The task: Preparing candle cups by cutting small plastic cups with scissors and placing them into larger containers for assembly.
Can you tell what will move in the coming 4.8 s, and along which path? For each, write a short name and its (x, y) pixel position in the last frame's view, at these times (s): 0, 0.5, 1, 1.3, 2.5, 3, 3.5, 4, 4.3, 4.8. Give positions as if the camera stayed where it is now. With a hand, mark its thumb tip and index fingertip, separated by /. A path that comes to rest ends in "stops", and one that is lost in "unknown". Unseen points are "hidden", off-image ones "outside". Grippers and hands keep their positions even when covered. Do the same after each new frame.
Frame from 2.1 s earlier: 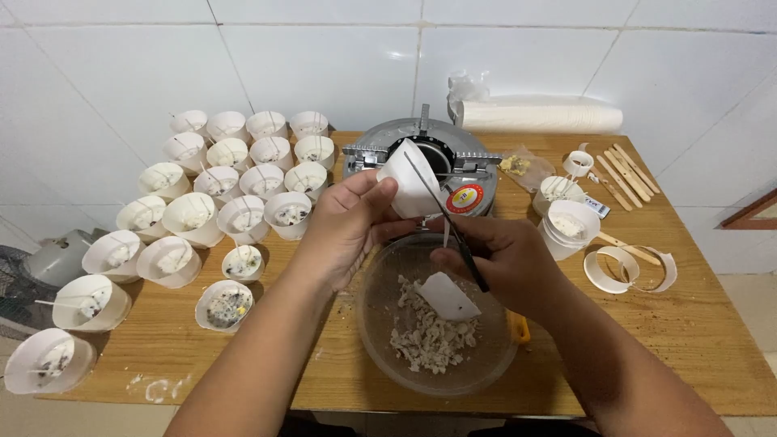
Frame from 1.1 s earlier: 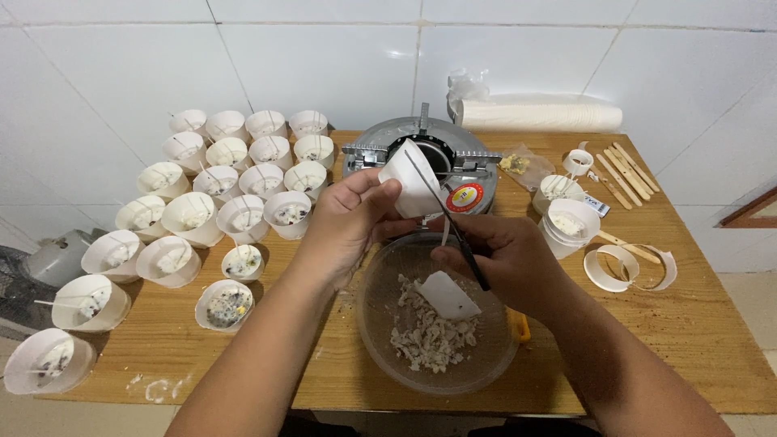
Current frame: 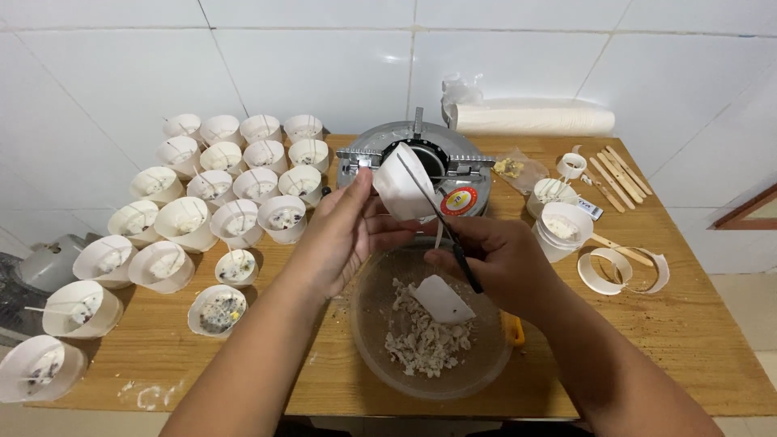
left hand: (369, 170)/(405, 184) (374, 176)/(398, 185) (382, 186)/(397, 185) (390, 189)/(399, 187) (394, 194)/(393, 177) (377, 179)/(400, 183) (380, 179)/(394, 174) (384, 181)/(393, 173) stops

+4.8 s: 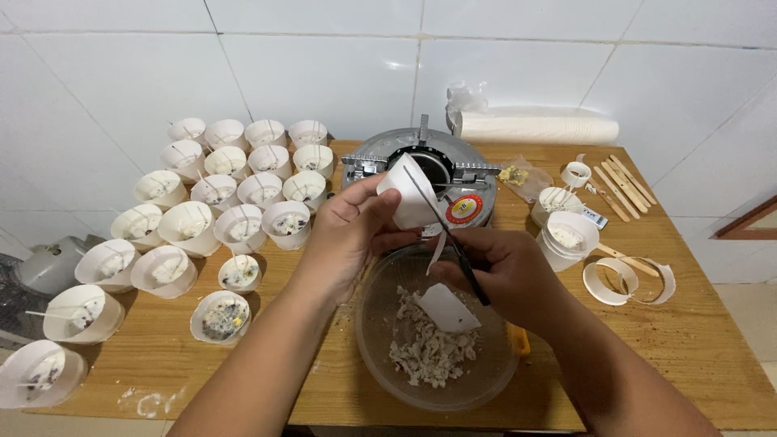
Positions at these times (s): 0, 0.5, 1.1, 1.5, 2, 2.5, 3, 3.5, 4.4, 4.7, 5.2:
left hand: (395, 192)/(400, 180) (374, 180)/(400, 184) (390, 191)/(403, 188) (392, 191)/(402, 185) (394, 193)/(403, 187) (399, 197)/(404, 186) (377, 183)/(400, 181) (391, 192)/(406, 190) stops

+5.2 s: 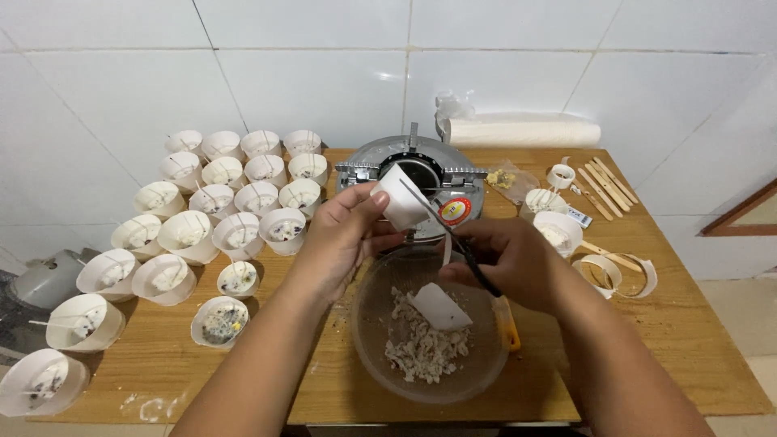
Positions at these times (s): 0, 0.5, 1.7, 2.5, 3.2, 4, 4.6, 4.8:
small white plastic cup: (402, 198) (408, 195) (420, 212) (419, 211) (417, 210) (411, 207) stops
black-handled scissors: (449, 232) (525, 252) (550, 278) (525, 257) (630, 315) (581, 314) (684, 336) (525, 262)
knife with yellow handle: (507, 328) (507, 328) (507, 328) (507, 328) (651, 424) (721, 378) outside hidden
left hand: (384, 196)/(392, 190) (387, 196)/(394, 187) (406, 211)/(407, 197) (403, 211)/(406, 198) (399, 209)/(401, 196) stops
right hand: (438, 268)/(439, 250) (503, 277)/(490, 281) (548, 283)/(523, 308) (534, 248)/(493, 274) (641, 324)/(594, 345) (551, 326)/(547, 335) (646, 348)/(638, 331) (491, 292)/(503, 280)

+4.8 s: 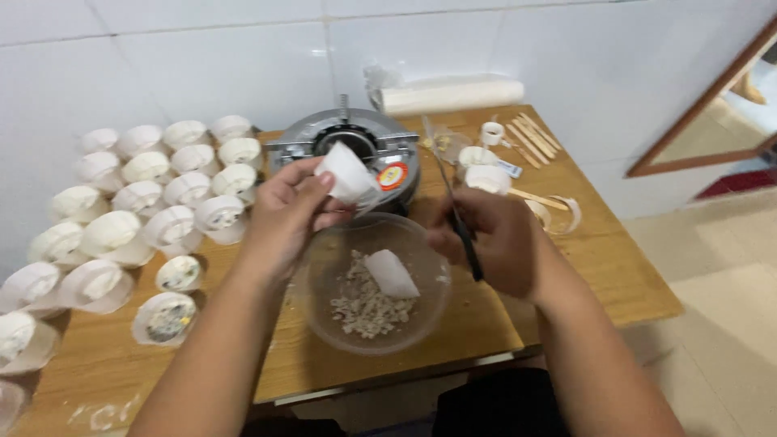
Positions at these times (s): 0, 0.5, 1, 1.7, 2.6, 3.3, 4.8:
small white plastic cup: (347, 174) (331, 164) (323, 167) (323, 166) (346, 174) stops
black-handled scissors: (453, 209) (409, 198) (390, 212) (384, 216) (392, 211) stops
left hand: (327, 176)/(332, 166) (302, 159)/(319, 158) (287, 154)/(320, 168) (285, 149)/(321, 163) (333, 174)/(336, 165) stops
right hand: (424, 241)/(436, 230) (390, 228)/(396, 218) (383, 248)/(386, 220) (379, 257)/(377, 222) (376, 245)/(373, 218) (382, 244)/(381, 224) (373, 239)/(371, 224)

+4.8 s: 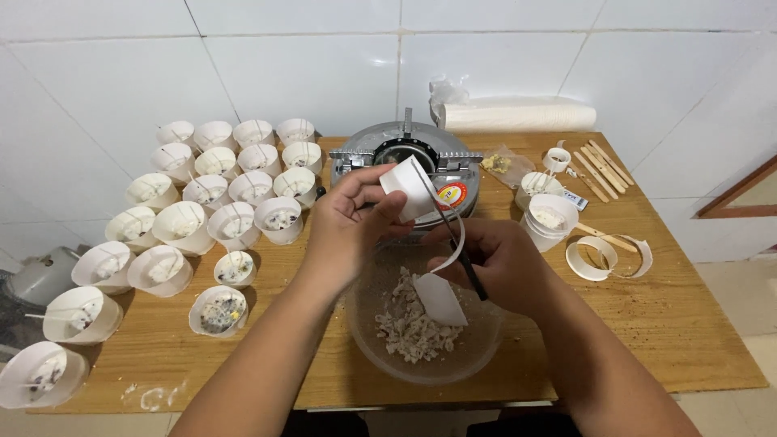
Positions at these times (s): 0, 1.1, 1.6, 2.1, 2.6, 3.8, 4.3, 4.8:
left hand: (402, 195)/(393, 170) (404, 196)/(390, 163) (382, 185)/(379, 161) (382, 179)/(389, 175) (382, 179)/(384, 170) (394, 190)/(382, 169) (398, 193)/(387, 171) (381, 180)/(394, 174)

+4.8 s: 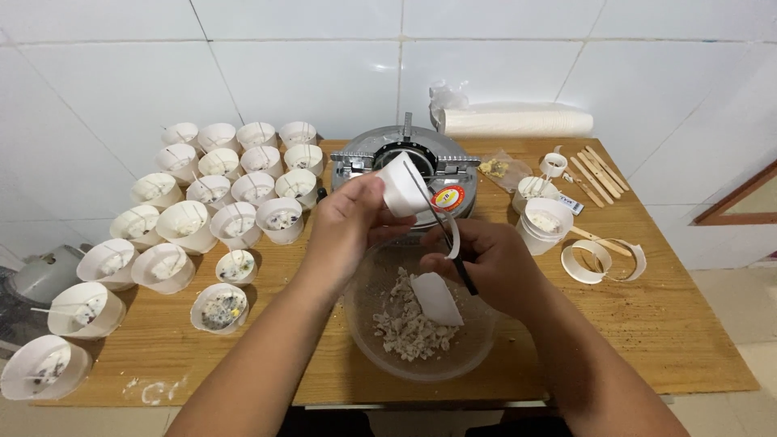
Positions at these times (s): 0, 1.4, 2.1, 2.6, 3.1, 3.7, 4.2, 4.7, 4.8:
left hand: (381, 182)/(394, 177) (398, 192)/(391, 171) (390, 188)/(398, 173) (394, 190)/(398, 176) (399, 196)/(397, 177) (393, 188)/(398, 173) stops

